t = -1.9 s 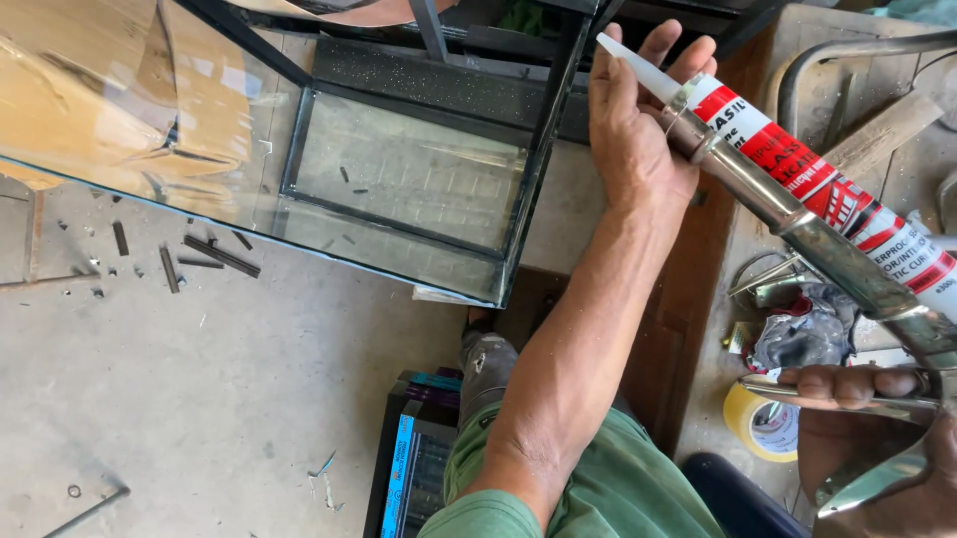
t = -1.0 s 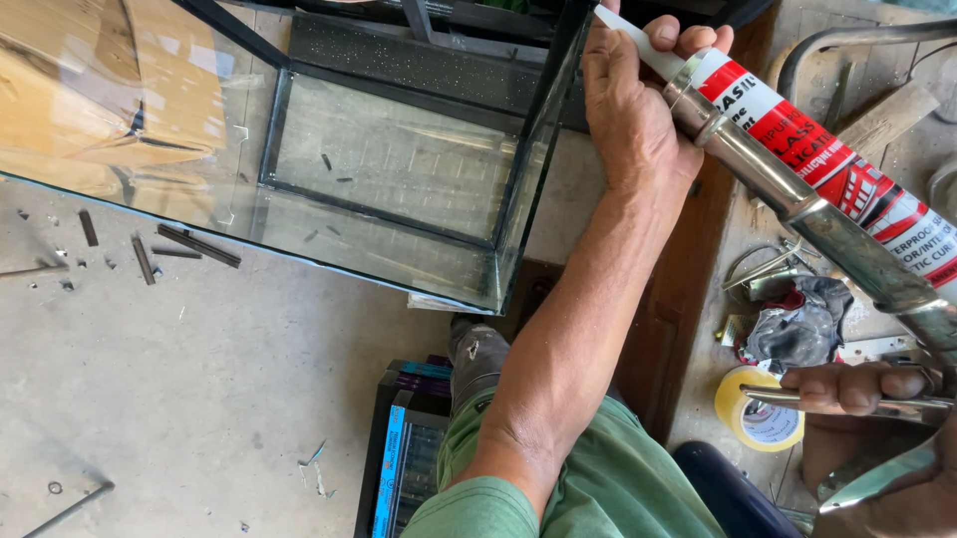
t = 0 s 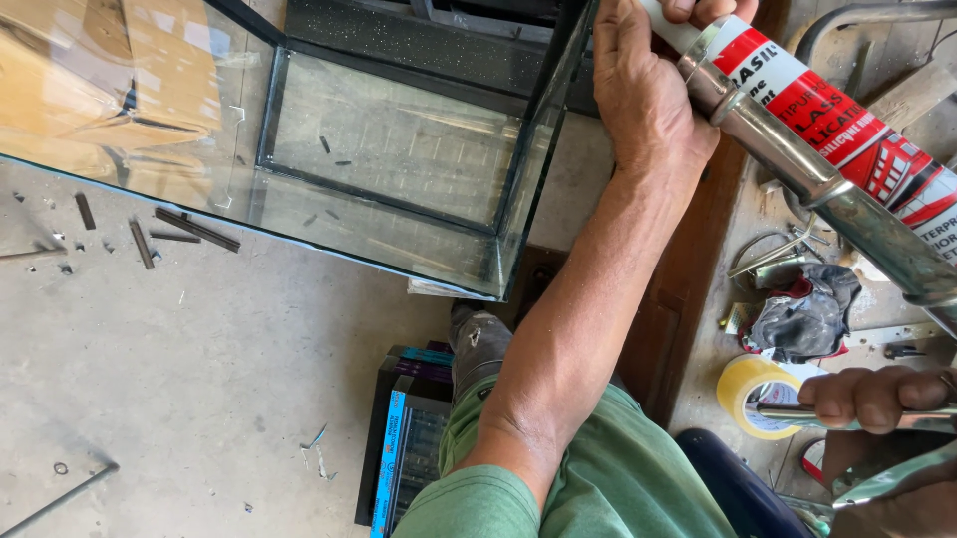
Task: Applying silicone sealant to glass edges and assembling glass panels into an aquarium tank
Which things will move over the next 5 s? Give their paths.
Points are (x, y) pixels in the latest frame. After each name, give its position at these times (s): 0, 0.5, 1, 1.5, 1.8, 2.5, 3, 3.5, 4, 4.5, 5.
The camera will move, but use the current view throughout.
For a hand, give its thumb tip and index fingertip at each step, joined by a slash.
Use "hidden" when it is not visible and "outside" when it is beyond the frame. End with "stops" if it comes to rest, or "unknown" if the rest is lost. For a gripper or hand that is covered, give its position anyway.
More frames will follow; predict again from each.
metal caulking gun with red and white silicone cartridge: (837, 169) (838, 174) (837, 185) (827, 207) (821, 221) (819, 255) (812, 290) (808, 298) (819, 263) (829, 244) (825, 247)
left hand: outside outside (613, 16)/(657, 17) (606, 44)/(644, 37) (600, 63)/(637, 57) (594, 101)/(623, 106) (578, 145)/(591, 112) (580, 137)/(613, 145) (598, 104)/(616, 85) (601, 83)/(622, 78) (593, 99)/(617, 82)
right hand: outside/(912, 404) outside/(918, 412) outside/(931, 421) (949, 476)/(919, 440) (919, 514)/(912, 452) (950, 508)/(934, 517) outside outside outside/(938, 495) outside/(944, 485) outside/(952, 537)

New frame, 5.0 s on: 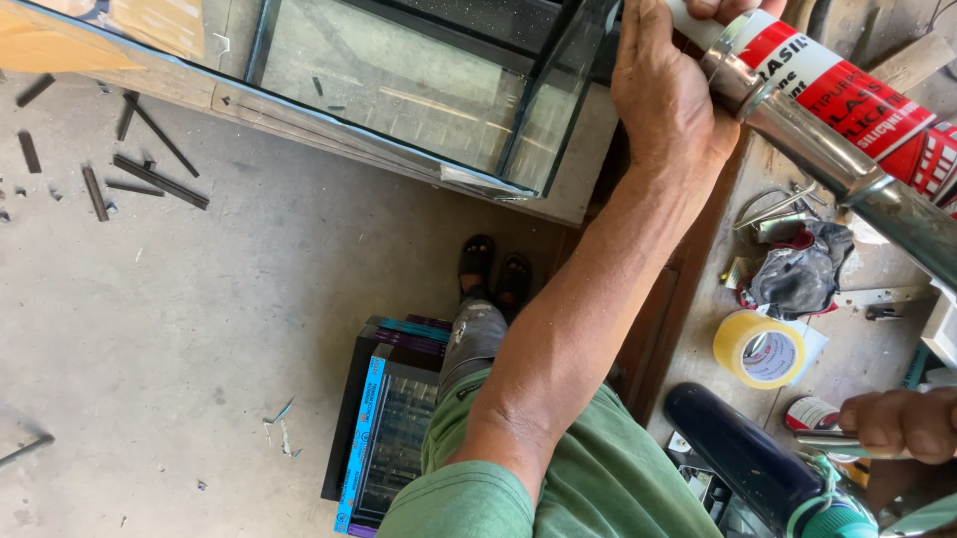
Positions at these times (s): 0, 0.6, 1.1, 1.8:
metal caulking gun with red and white silicone cartridge: (867, 157) (858, 179) (848, 207) (837, 233)
left hand: outside (636, 16)/(676, 27) (634, 57)/(647, 32) (607, 91)/(616, 49)
right hand: (928, 504)/(948, 462) (951, 457)/(939, 476) (930, 492)/(934, 499) (945, 513)/(944, 521)

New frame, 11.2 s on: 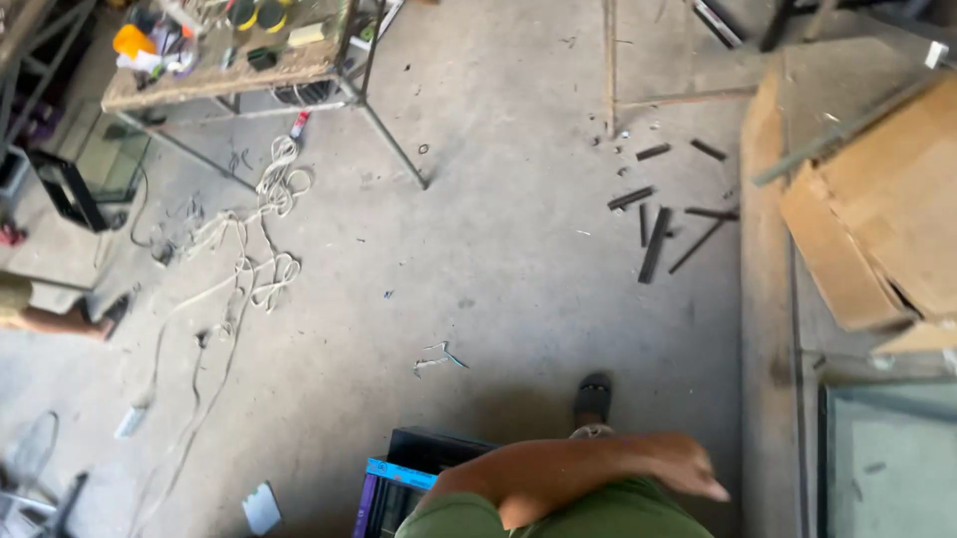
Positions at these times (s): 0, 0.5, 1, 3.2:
left hand: (723, 494)/(690, 490) (516, 363)/(509, 386) (488, 281)/(499, 316) outside

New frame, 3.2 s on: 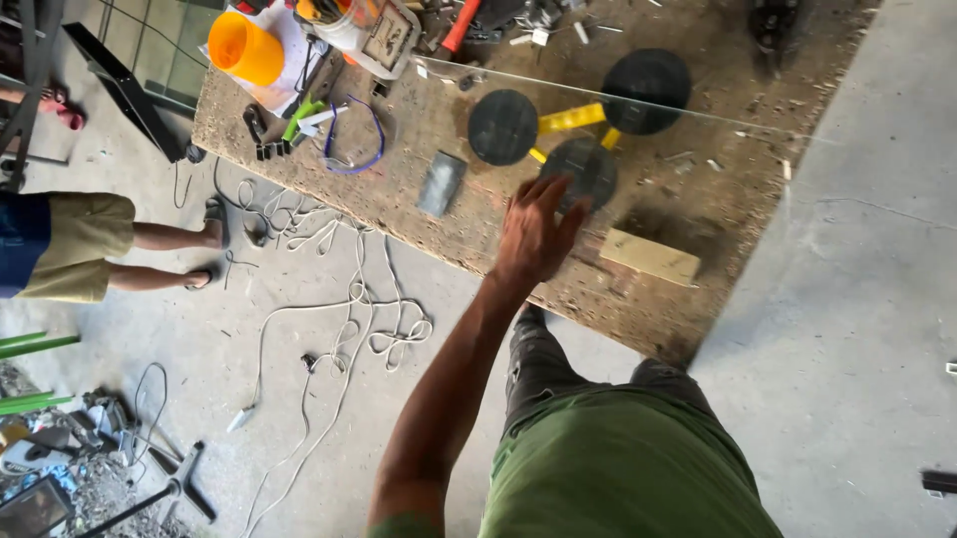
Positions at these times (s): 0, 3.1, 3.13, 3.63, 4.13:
clear rectangular glass pane: (606, 202) (552, 237) (551, 236) (555, 228) (565, 203)
left hand: (587, 203)/(574, 178) (551, 156)/(510, 156) (549, 158)/(510, 157) (558, 144)/(516, 146) (592, 101)/(556, 117)

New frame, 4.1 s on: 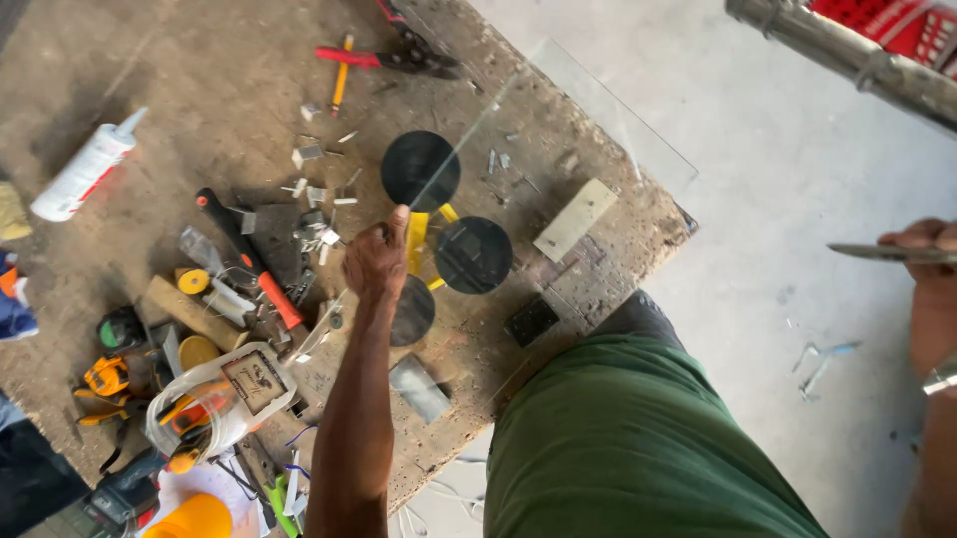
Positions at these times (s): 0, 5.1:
clear rectangular glass pane: (481, 266) (453, 230)
left hand: (400, 208)/(399, 244) (456, 106)/(431, 117)

